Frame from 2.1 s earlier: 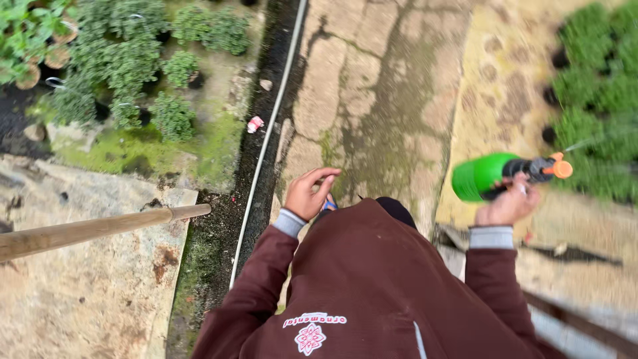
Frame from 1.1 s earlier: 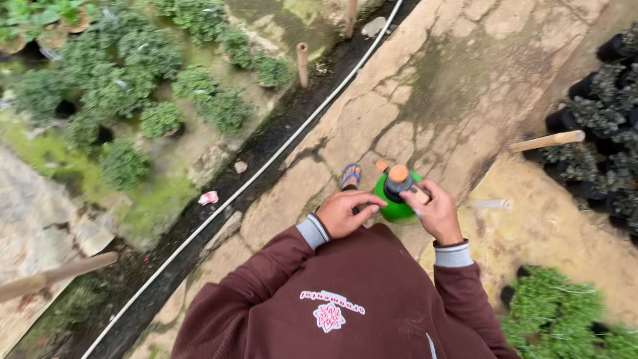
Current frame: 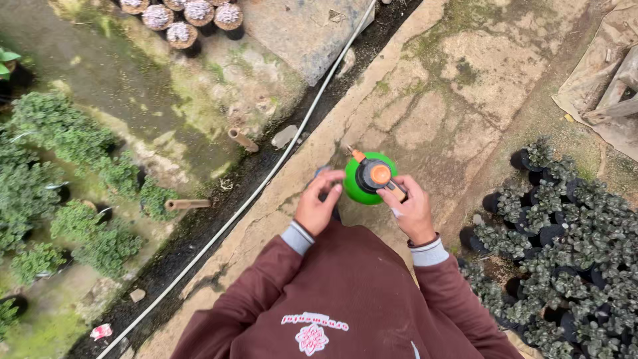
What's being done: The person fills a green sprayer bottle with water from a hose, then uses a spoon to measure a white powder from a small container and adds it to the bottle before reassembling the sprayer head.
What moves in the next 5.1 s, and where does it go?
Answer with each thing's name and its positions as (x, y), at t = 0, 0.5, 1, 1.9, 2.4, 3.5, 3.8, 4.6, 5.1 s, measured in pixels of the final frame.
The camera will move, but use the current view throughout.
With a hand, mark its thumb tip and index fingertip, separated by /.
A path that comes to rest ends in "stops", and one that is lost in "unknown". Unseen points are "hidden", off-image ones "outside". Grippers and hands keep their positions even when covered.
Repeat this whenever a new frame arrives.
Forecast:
green sprayer bottle: (367, 179) (422, 47) outside outside outside outside outside outside outside
black and orange sprayer head: (376, 176) (436, 34) outside outside outside outside outside outside outside
left hand: (340, 188)/(342, 176) (418, 32)/(419, 30) outside outside outside outside outside outside outside
right hand: (381, 191)/(389, 183) (442, 47)/(447, 42) outside outside outside outside outside outside outside

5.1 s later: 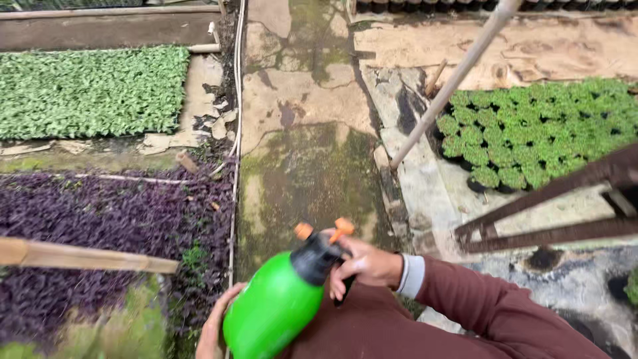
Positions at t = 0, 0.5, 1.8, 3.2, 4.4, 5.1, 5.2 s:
green sprayer bottle: (273, 307) (248, 150) outside outside outside outside outside
black and orange sprayer head: (319, 254) (271, 106) outside outside outside outside outside
left hand: (227, 307)/(242, 286) (272, 144)/(280, 150) outside outside outside outside outside
right hand: (336, 274)/(314, 239) (280, 123)/(262, 94) outside outside outside outside outside

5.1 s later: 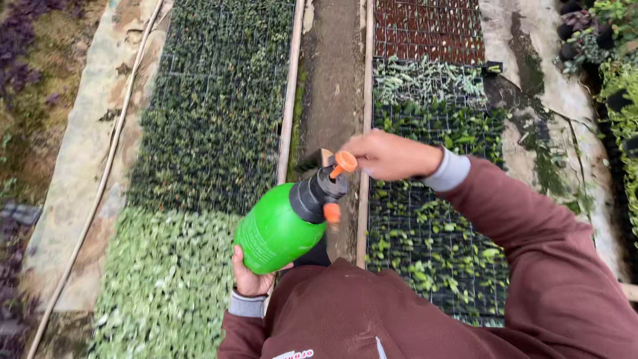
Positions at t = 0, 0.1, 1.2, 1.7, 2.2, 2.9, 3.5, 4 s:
green sprayer bottle: (279, 228) (282, 203) outside outside outside outside outside outside
black and orange sprayer head: (323, 191) (326, 158) outside outside outside outside outside outside
left hand: (234, 245)/(262, 222) (239, 214)/(266, 196) outside outside outside outside outside outside
right hand: (355, 164)/(333, 164) (349, 121)/(326, 122) outside outside outside outside outside outside

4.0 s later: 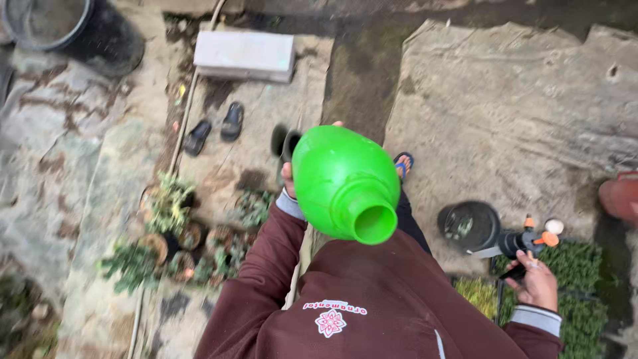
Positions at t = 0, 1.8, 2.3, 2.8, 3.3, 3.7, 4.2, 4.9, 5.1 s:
green sprayer bottle: (345, 182) outside outside outside outside outside outside outside outside
left hand: (286, 164)/(329, 130) outside outside outside outside outside outside outside outside
right hand: (521, 250)/(519, 255) outside outside outside outside outside outside outside outside

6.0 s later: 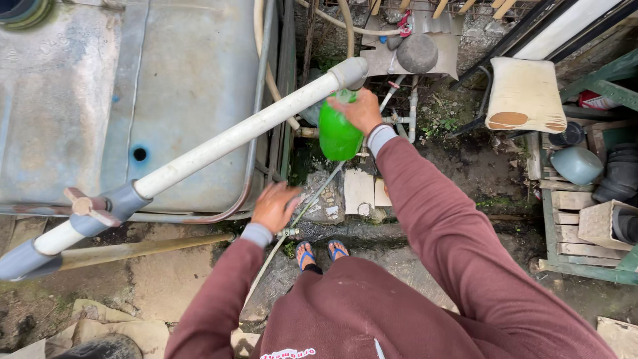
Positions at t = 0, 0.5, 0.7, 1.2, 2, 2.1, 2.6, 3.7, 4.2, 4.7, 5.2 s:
green sprayer bottle: (340, 128) (342, 126) (343, 122) (339, 118) (338, 121) (337, 121) (338, 120) (341, 118) (342, 119) (347, 128) (399, 192)
pinkish valve handle: (90, 206) (90, 206) (90, 206) (90, 206) (90, 206) (90, 206) (90, 206) (103, 185) (109, 187) (95, 197) hidden
left hand: (296, 199)/(296, 189) (255, 287)/(253, 276) (256, 282)/(253, 273) (251, 284)/(246, 276) (246, 283)/(242, 274) (246, 283)/(242, 274) (160, 226)/(94, 231) (132, 192)/(70, 168) (134, 194)/(76, 165) (125, 211)/(84, 159) (139, 251)/(78, 220)
right hand: (329, 103)/(346, 99) (333, 100)/(343, 90) (333, 97)/(342, 88) (331, 92)/(345, 85) (328, 97)/(338, 88) (329, 97)/(338, 89) (330, 94)/(340, 88) (337, 88)/(349, 76) (342, 88)/(357, 81) (349, 100)/(361, 92) (382, 208)/(395, 189)

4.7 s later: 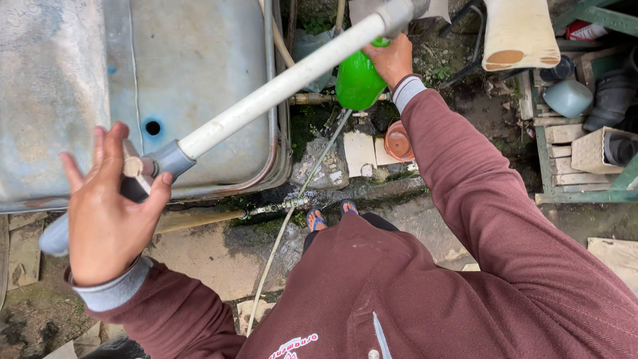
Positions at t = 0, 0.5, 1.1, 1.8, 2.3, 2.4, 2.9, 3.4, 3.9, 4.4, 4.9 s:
green sprayer bottle: (361, 78) (432, 130) outside outside outside outside outside outside stops
left hand: (171, 178)/(117, 125) (208, 210)/(136, 185) (606, 184)/(582, 139) outside outside outside outside outside outside outside outside
right hand: (363, 44)/(374, 34) (417, 149)/(432, 126) outside outside outside outside outside outside outside outside outside

